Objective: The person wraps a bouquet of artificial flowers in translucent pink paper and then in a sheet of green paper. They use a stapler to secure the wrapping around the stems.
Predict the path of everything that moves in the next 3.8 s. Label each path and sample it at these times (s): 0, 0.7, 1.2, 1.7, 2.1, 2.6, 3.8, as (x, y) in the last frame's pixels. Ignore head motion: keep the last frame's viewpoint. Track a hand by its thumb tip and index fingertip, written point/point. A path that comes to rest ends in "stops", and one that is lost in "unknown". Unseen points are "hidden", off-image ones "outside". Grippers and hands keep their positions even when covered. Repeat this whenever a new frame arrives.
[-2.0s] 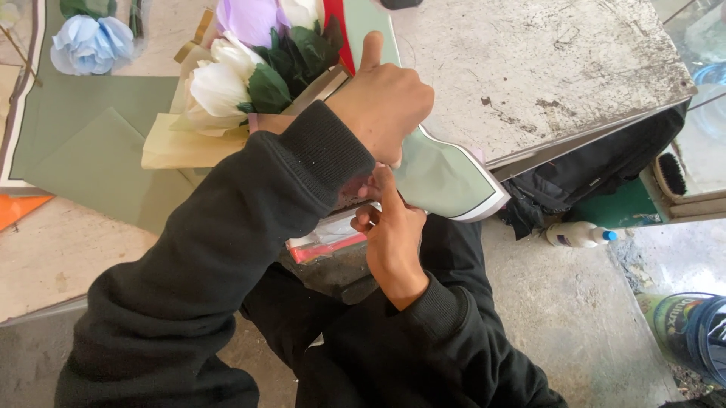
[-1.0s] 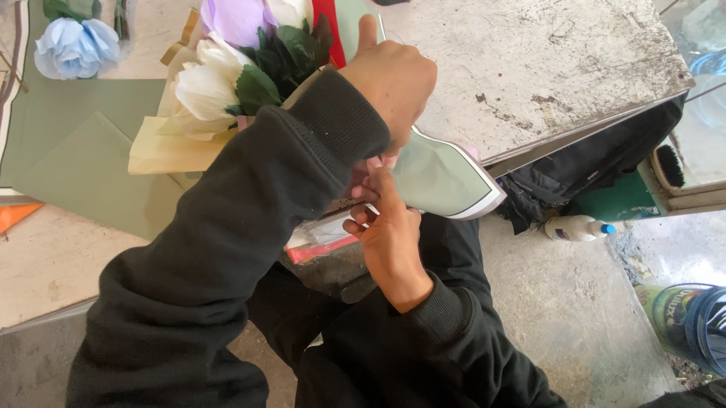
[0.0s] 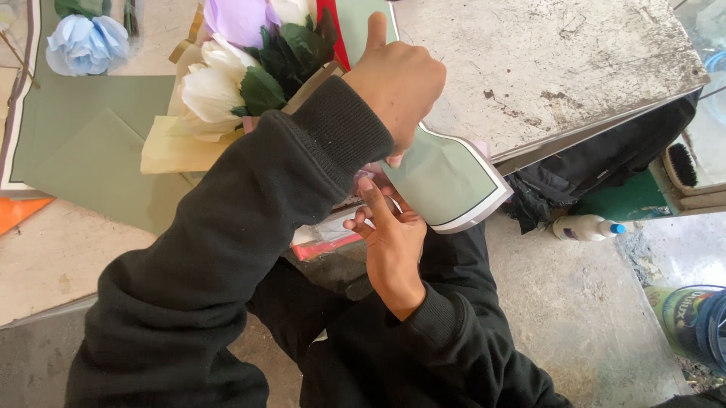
green wrapping sheet with white border: (425, 161) (424, 160) (425, 157) (421, 152) (420, 150) (424, 141) (388, 118)
artificial flower bouquet in pink wrap: (263, 84) (262, 84) (264, 84) (262, 85) (261, 88) (266, 81) (259, 99)
left hand: (392, 157)/(401, 121) (388, 161)/(393, 127) (388, 159)/(395, 124) (375, 139)/(383, 134) (381, 153)/(376, 141) (383, 171)/(386, 138) (361, 146)/(384, 164)
right hand: (365, 182)/(376, 194) (370, 187)/(385, 218) (364, 206)/(387, 230) (458, 206)/(473, 214) (477, 159)/(482, 152) (471, 133)/(469, 122) (429, 92)/(436, 77)

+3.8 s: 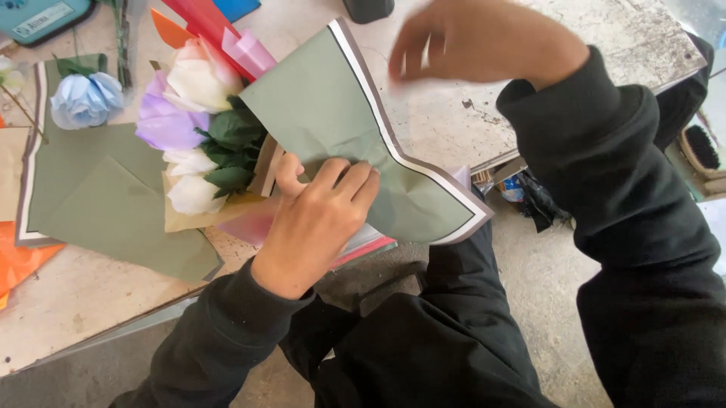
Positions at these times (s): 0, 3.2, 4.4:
left hand: (331, 175)/(356, 190) (325, 188)/(356, 196) (328, 186)/(357, 197)
right hand: (393, 115)/(403, 98) outside (391, 30)/(401, 49)

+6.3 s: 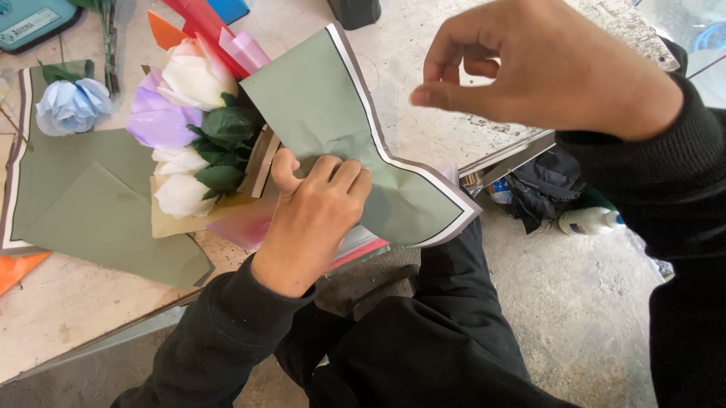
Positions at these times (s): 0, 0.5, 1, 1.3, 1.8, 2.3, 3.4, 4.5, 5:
green wrapping sheet with white border: (346, 143) (347, 146) (354, 140) (363, 130) (367, 129) (365, 131) (355, 139) stops
artificial flower bouquet in pink wrap: (219, 139) (219, 139) (220, 130) (226, 114) (226, 112) (227, 118) stops
strip of clear tape: (408, 104) (412, 125) (416, 157) (411, 147) (416, 142) (409, 143) (391, 174) (376, 227) (360, 227)
left hand: (307, 190)/(347, 195) (313, 187)/(346, 194) (323, 185)/(349, 191) (333, 176)/(347, 181) (331, 179)/(368, 163) (313, 186)/(369, 147) (404, 196)/(387, 188) (288, 237)/(298, 212) (327, 256)/(316, 228)
right hand: (417, 102)/(441, 93) (419, 134)/(424, 114) (430, 162)/(426, 151) (441, 162)/(429, 156) (445, 142)/(438, 155) (438, 150)/(432, 161) (406, 174)/(400, 185) (434, 249)/(435, 213) (413, 249)/(371, 190)

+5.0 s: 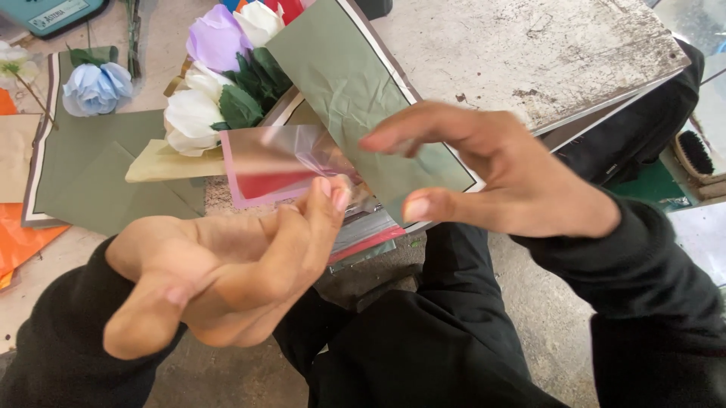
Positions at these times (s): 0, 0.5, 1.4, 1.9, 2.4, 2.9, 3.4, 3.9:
green wrapping sheet with white border: (361, 113) (361, 113) (387, 95) (383, 101) (382, 108) (381, 116) (374, 113) (353, 109)
strip of clear tape: (361, 193) (358, 189) (498, 120) (517, 119) (498, 116) (491, 100) (433, 80) (382, 131)
left hand: (329, 221)/(318, 189) (304, 223)/(316, 187) (399, 130)/(415, 121) (397, 155)/(407, 120) (395, 163)/(395, 125) (395, 163)/(387, 131) (390, 164)/(386, 132) (386, 160)/(374, 105)
right hand: (409, 209)/(372, 155) (386, 203)/(367, 196) (513, 130)/(507, 123) (532, 123)/(530, 115) (516, 125)/(506, 123) (508, 123)/(498, 124) (439, 76)/(441, 86) (387, 171)/(384, 102)

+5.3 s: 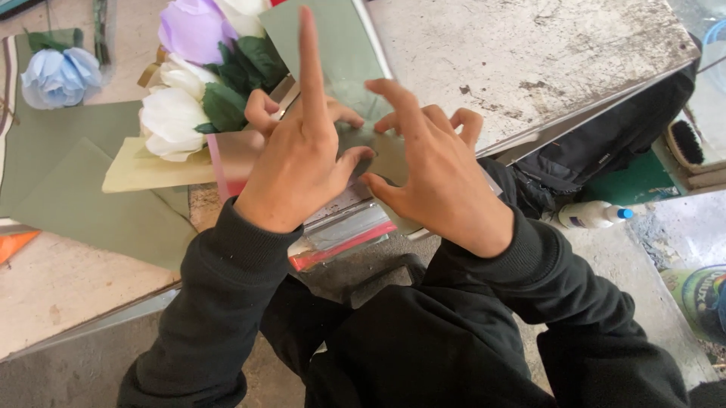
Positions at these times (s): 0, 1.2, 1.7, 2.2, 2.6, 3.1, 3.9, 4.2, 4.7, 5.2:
strip of clear tape: hidden hidden hidden hidden hidden hidden hidden hidden (457, 83) (427, 77)
left hand: (363, 154)/(310, 39) outside outside outside/(323, 7) outside (253, 3)/outside (374, 156)/(378, 136) (370, 147)/(371, 147) (370, 148)/(375, 141) (374, 147)/(377, 138)
right hand: (371, 183)/(370, 93) (362, 185)/(376, 93) (366, 186)/(370, 102) (365, 187)/(368, 108) (366, 186)/(369, 107) (365, 186)/(370, 101) (379, 175)/(385, 94) (382, 178)/(385, 94) (458, 85)/(467, 80) (432, 75)/(439, 74)

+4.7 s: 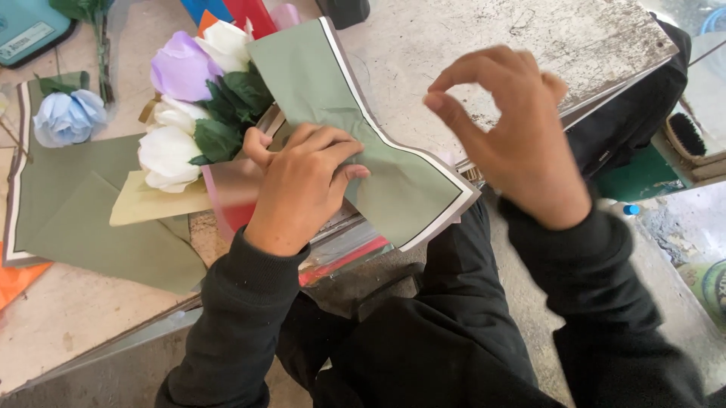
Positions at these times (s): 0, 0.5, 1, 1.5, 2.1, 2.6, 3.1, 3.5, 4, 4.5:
strip of clear tape: (424, 100) (396, 97) (424, 99) (376, 144) (395, 86) (361, 142) (354, 150) (353, 153) (361, 149) (361, 147)
left hand: (353, 164)/(358, 158) (356, 163)/(359, 155) (357, 163)/(359, 154) (364, 170)/(330, 95) (369, 164)/(320, 88) (369, 163)/(312, 83) (368, 165)/(311, 83) (368, 165)/(311, 83) (365, 161)/(358, 147) (365, 159)/(361, 159)
right hand: (425, 103)/(435, 97) (400, 95)/(407, 93) (416, 98)/(415, 92) (374, 136)/(383, 144) (394, 84)/(412, 83) (371, 130)/(387, 133) (359, 141)/(378, 143) (353, 151)/(387, 144) (363, 141)/(379, 141) (367, 142)/(393, 140)

